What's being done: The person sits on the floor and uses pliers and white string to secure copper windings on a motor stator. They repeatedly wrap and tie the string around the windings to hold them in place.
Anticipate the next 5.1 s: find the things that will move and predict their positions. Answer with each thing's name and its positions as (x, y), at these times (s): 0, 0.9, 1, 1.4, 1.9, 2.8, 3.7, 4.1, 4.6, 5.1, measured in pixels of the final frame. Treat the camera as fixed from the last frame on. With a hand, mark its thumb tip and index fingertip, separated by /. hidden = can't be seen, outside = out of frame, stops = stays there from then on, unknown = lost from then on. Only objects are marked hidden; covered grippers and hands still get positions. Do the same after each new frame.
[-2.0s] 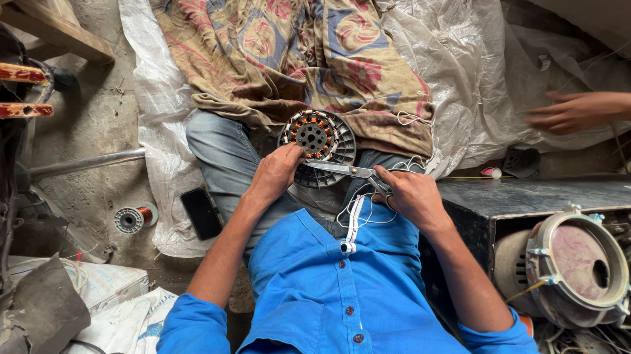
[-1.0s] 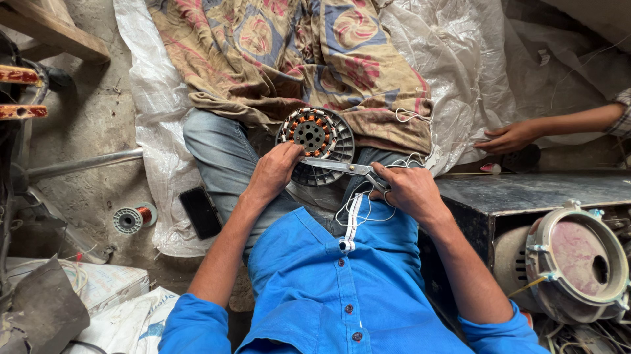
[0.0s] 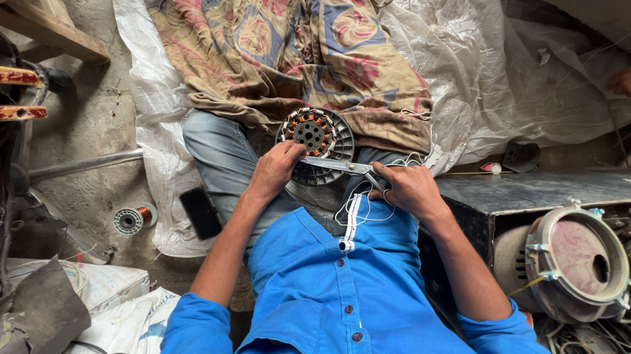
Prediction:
metal scissors: (351, 167) (348, 167) (349, 168) (471, 105) (454, 117) hidden hidden hidden hidden hidden
white string: (377, 190) (377, 190) (377, 190) (377, 190) (377, 190) (377, 190) (428, 147) (460, 134) (463, 137) (478, 174)
left hand: (301, 157)/(302, 150) (296, 154)/(301, 145) (295, 150)/(298, 142) (200, 132)/(200, 119) (279, 152)/(278, 141) (305, 158)/(306, 142) (308, 157)/(308, 144) (359, 178)/(354, 157) (408, 158)/(407, 129) (423, 113)/(415, 68)
right hand: (369, 198)/(373, 163) (366, 197)/(368, 161) (367, 198)/(368, 163) (437, 128)/(445, 131) (431, 125)/(460, 119) (425, 149)/(431, 137) (436, 118)/(435, 114) (469, 118)/(470, 114) (459, 140)/(467, 129) unknown

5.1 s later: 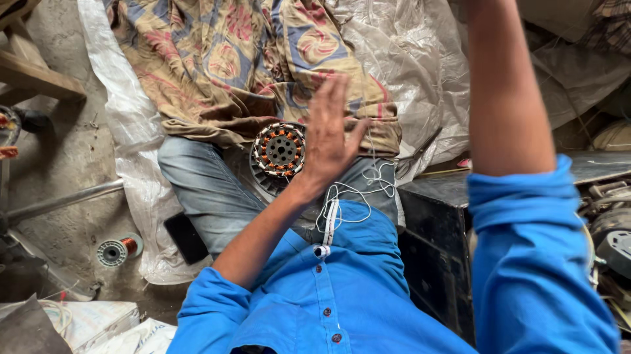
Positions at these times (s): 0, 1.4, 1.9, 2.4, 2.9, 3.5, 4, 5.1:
white string: (373, 175) (375, 147) (376, 133) (364, 160) (364, 150) (354, 155) (353, 157) (342, 186)
left hand: (376, 124)/(361, 83) (363, 130)/(363, 123) (337, 143)/(341, 140) (350, 149)/(348, 143) (340, 141)/(338, 136) (309, 144)/(304, 130) (255, 160)/(261, 155) (296, 191)/(299, 189)

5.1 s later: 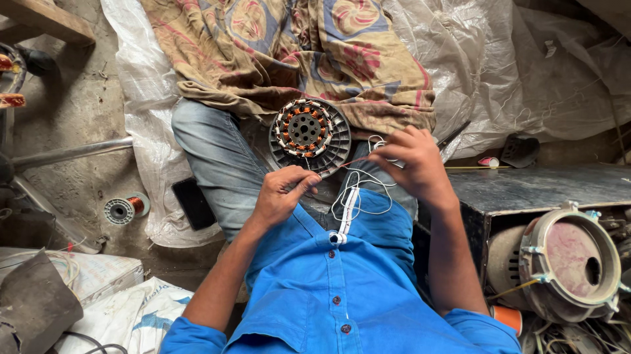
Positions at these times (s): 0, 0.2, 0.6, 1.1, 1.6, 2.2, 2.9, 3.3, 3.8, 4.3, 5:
white string: (363, 179) (392, 158) (388, 161) (392, 162) (390, 164) (391, 162) (390, 162) (364, 179) (293, 165) (266, 168) (310, 172)
left hand: (317, 182)/(320, 179) (324, 186)/(322, 184) (320, 177)/(304, 168) (297, 167)/(298, 169) (264, 149)/(271, 151) (304, 165)/(294, 163) (291, 163)/(284, 162) (289, 166)/(284, 164) (211, 243)/(216, 224) (134, 176)/(129, 182) (310, 174)/(305, 168)
right hand: (369, 165)/(370, 152) (337, 190)/(328, 167) (345, 167)/(345, 162) (323, 171)/(321, 164) (308, 181)/(303, 178) (321, 161)/(319, 153) (318, 158)/(315, 151) (347, 135)/(345, 123) (378, 117)/(378, 105) (343, 162)/(336, 150) (323, 171)/(321, 162)

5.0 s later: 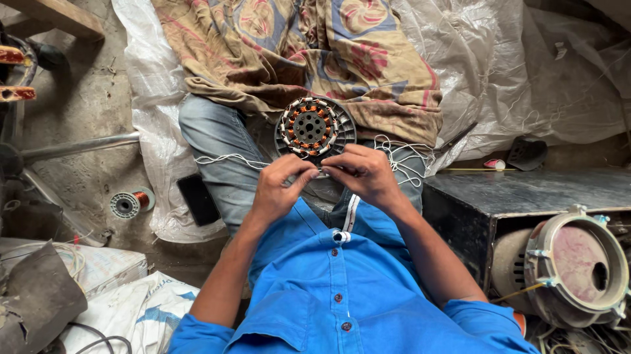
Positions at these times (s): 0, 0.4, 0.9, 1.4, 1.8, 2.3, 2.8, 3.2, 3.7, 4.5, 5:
white string: (315, 171) (323, 170) (320, 168) (316, 167) (329, 168) (329, 168) (327, 169) (328, 170) (388, 162) (323, 173) (314, 178)
left hand: (316, 174)/(311, 168) (311, 171)/(307, 165) (300, 172)/(307, 162) (297, 178)/(294, 170) (312, 160)/(313, 146) (312, 157)/(315, 151) (306, 161)/(314, 150) (309, 157)/(314, 152) (313, 170)/(311, 162) (318, 193)/(319, 190) (297, 186)/(301, 180)
right hand: (329, 170)/(326, 161) (333, 149)/(332, 144) (327, 138)/(326, 132) (325, 138)/(327, 133) (321, 130)/(323, 127) (320, 132)/(323, 126) (319, 134)/(320, 128) (319, 135)/(320, 128) (309, 171)/(309, 159) (320, 229)/(304, 226) (331, 176)/(314, 167)

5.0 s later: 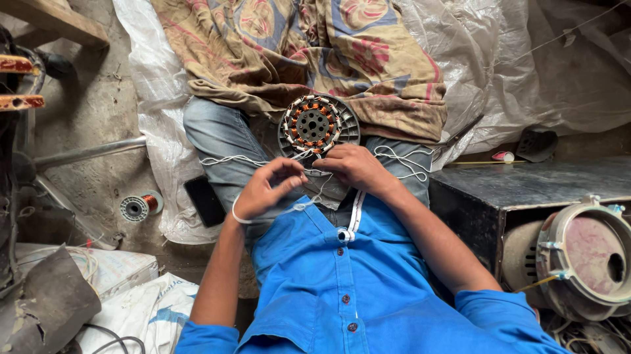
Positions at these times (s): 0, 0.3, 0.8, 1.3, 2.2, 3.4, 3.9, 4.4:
white string: (315, 175) (324, 167) (319, 173) (315, 167) (309, 165) (294, 160) stops
left hand: (298, 183)/(302, 177) (280, 169)/(292, 170) (257, 173)/(269, 185) (286, 139)/(299, 151) (254, 140)/(277, 153) (261, 141)/(270, 152) (269, 142)/(277, 152) (280, 145)/(290, 154)
right hand: (333, 173)/(315, 164) (423, 107)/(412, 100) (402, 100)/(412, 87) (342, 160)/(332, 151) (340, 155)/(346, 144) (342, 157)/(349, 139) (464, 98)/(462, 100) (334, 158)/(338, 152)

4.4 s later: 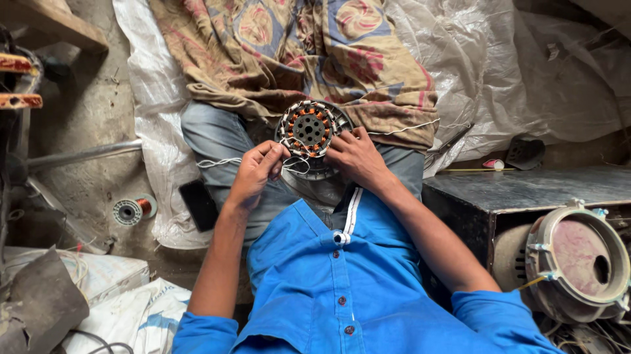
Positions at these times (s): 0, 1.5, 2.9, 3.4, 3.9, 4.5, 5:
white string: (296, 163) (303, 159) (310, 159) (314, 157) (350, 178) (317, 163) (333, 158)
left hand: (279, 147)/(288, 156) (291, 153)/(298, 162) (305, 162)/(302, 160) (301, 160)/(298, 158) (299, 163)/(297, 151) (297, 155)/(299, 147) (302, 156)/(309, 153)
right hand: (332, 160)/(335, 154) (330, 164)/(339, 151) (326, 164)/(338, 156) (334, 166)/(341, 157) (423, 209)/(430, 199) (325, 176)/(332, 173) (367, 166)/(378, 158)

